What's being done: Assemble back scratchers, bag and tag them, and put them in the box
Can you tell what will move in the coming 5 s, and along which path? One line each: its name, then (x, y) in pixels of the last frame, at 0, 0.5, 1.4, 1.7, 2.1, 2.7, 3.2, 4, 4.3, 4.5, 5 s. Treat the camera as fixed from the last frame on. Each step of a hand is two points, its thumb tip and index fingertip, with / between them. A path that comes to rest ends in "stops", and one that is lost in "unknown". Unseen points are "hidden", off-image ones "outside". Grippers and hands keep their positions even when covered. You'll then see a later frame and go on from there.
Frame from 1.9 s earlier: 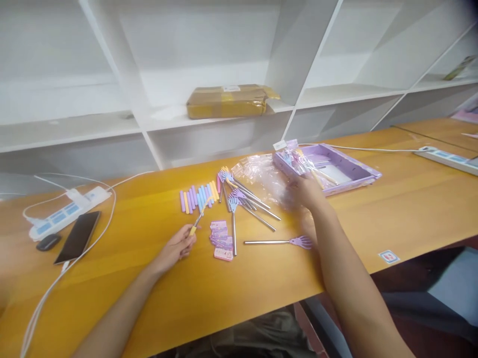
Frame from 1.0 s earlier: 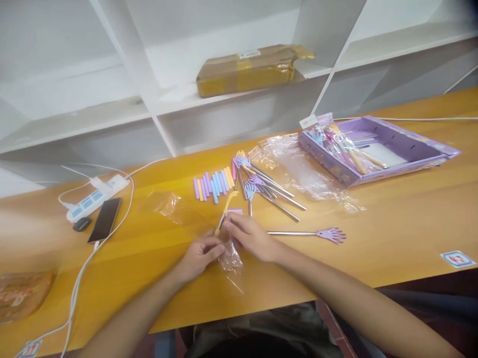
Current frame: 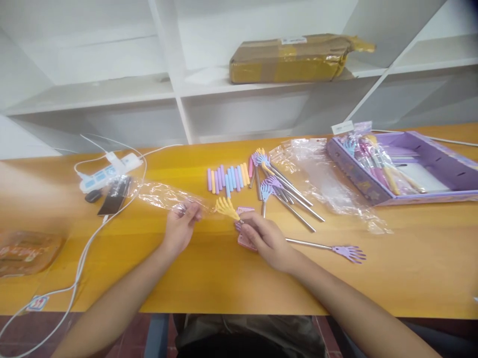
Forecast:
yellow back scratcher: (243, 223) (239, 229) (241, 229) (239, 230) (240, 231) (239, 233) (222, 217) (204, 213) (196, 209) (197, 210) (199, 214)
clear plastic bag: (166, 197) (174, 196) (172, 195) (175, 194) (176, 194) (179, 198) (173, 192) (175, 199) (175, 198) (178, 198) (180, 201)
left hand: (196, 204)/(196, 212) (199, 208)/(201, 216) (199, 208)/(199, 217) (200, 210)/(199, 216) (204, 213)/(202, 215) (218, 226)/(217, 224) (203, 208)/(201, 209) (213, 215)/(212, 216) (214, 215)/(214, 216) (214, 214)/(214, 217) (215, 217)/(215, 222)
right hand: (243, 224)/(239, 230) (236, 230)/(236, 238) (239, 228)/(241, 240) (238, 230)/(242, 242) (239, 232)/(240, 245) (236, 233)/(226, 219) (237, 227)/(240, 234) (236, 232)/(241, 242) (235, 232)/(240, 242) (237, 230)/(238, 238) (237, 236)/(234, 236)

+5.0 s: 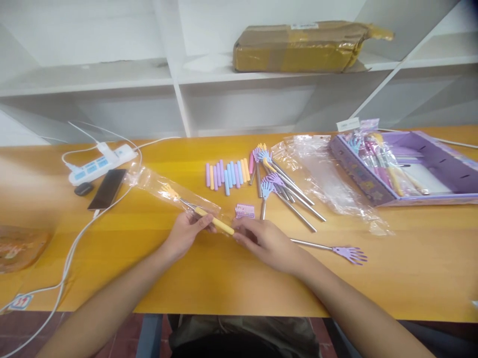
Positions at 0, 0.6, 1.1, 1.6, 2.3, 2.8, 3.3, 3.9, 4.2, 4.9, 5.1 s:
yellow back scratcher: (196, 210) (195, 203) (195, 203) (209, 197) (211, 203) (216, 212) (222, 240) (222, 281) (228, 307) (225, 317) (224, 315)
clear plastic bag: (176, 196) (191, 199) (191, 197) (207, 192) (207, 194) (215, 205) (221, 234) (222, 275) (227, 296) (224, 305) (224, 304)
left hand: (213, 214)/(213, 218) (228, 235)/(230, 232) (223, 226)/(225, 226) (225, 231)/(229, 229) (231, 245)/(233, 232) (227, 252)/(238, 228) (216, 230)/(223, 214) (220, 221)/(216, 215) (225, 236)/(226, 222) (221, 221)/(224, 229) (223, 227)/(226, 233)
right hand: (236, 234)/(233, 234) (229, 239)/(231, 234) (234, 235)/(220, 227) (226, 240)/(222, 234) (225, 240)/(225, 216) unknown

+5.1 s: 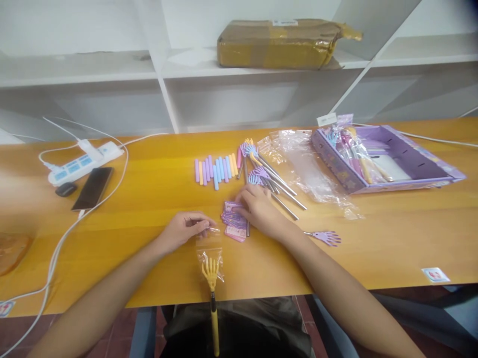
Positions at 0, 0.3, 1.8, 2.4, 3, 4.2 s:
purple paper tag: (233, 207) (234, 207) (214, 233) (216, 238) (217, 241) (224, 249)
left hand: (211, 221)/(214, 227) (212, 225)/(216, 224) (201, 217)/(214, 219) (205, 220)/(218, 220) (214, 235)/(219, 222) (220, 250)/(218, 243)
right hand: (237, 206)/(238, 205) (236, 202)/(236, 202) (222, 222)/(219, 224) (221, 230)/(213, 233) (220, 225)/(221, 214) (225, 244)/(231, 240)

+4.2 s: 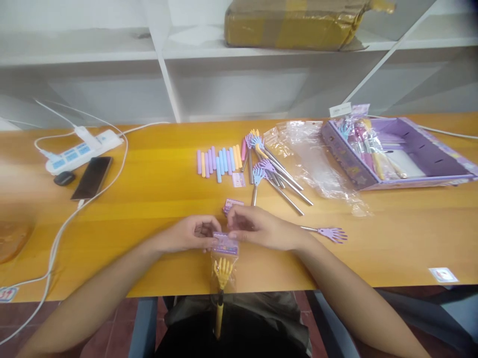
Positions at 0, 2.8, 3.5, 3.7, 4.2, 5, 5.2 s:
yellow back scratcher: (220, 298) (363, 138) (371, 145) stops
clear plastic bag: (221, 287) (360, 135) (368, 141) stops
purple paper tag: (226, 244) (340, 114) (351, 111) stops
purple handle grip: (199, 162) (199, 162) (199, 162) (199, 162) (199, 162) (193, 161) (184, 158)
left hand: (222, 244)/(219, 237) (220, 258)/(225, 293) (221, 281)/(206, 276) (221, 278)/(209, 262) (191, 182)/(183, 186) (188, 163)/(184, 157) (187, 163)/(183, 156)
right hand: (227, 239)/(233, 235) (374, 139)/(372, 139) (293, 204)/(297, 202) (288, 238)/(299, 243) (303, 240)/(301, 226) (302, 239)/(299, 226) (301, 237)/(295, 224)

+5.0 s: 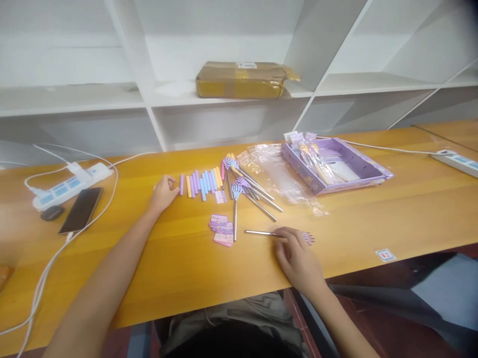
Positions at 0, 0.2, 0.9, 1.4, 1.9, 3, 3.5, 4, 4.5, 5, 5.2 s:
purple telescopic back scratcher: (280, 235) (280, 234) (261, 197) (234, 210) (233, 212) (232, 216) (226, 222) (235, 204) (233, 202) (233, 205) (232, 208)
purple handle grip: (181, 185) (173, 183) (187, 201) (189, 210) (195, 215) (195, 221) (196, 224) (191, 209) (186, 206) (188, 210) (189, 212)
left hand: (177, 187)/(174, 182) (176, 187)/(173, 181) (183, 202)/(190, 197) (185, 213)/(192, 208) (189, 219)/(197, 213) (191, 225)/(199, 220) (191, 228)/(199, 223) (184, 212)/(187, 210) (176, 205)/(177, 208) (179, 211)/(183, 212) (178, 211)/(183, 213)
right hand: (279, 243)/(275, 232) (278, 242)/(272, 231) (256, 203)/(248, 198) (229, 212)/(226, 211) (229, 214)/(225, 212) (227, 218)/(224, 214) (220, 226)/(217, 219) (237, 206)/(239, 206) (241, 204)/(236, 202) (240, 205)/(237, 207) (238, 208)/(235, 211)

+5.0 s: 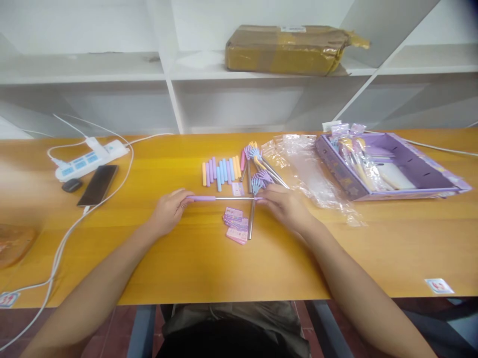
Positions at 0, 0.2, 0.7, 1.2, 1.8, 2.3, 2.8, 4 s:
purple telescopic back scratcher: (251, 199) (249, 202) (248, 207) (247, 210) (248, 211) (251, 213) (235, 168) (238, 155)
purple handle grip: (201, 198) (201, 200) (206, 204) (209, 206) (212, 209) (220, 210) (192, 164) (199, 160)
left hand: (191, 198)/(195, 199) (191, 199)/(195, 200) (196, 202)/(200, 204) (198, 205)/(201, 207) (203, 206)/(205, 210) (207, 206)/(208, 213) (177, 157)/(176, 175) (200, 166)/(206, 166)
right hand: (259, 200)/(255, 201) (256, 203)/(252, 206) (250, 208)/(248, 212) (246, 210)/(245, 213) (247, 213)/(245, 214) (248, 213)/(248, 215) (254, 174)/(240, 152) (260, 148)/(262, 160)

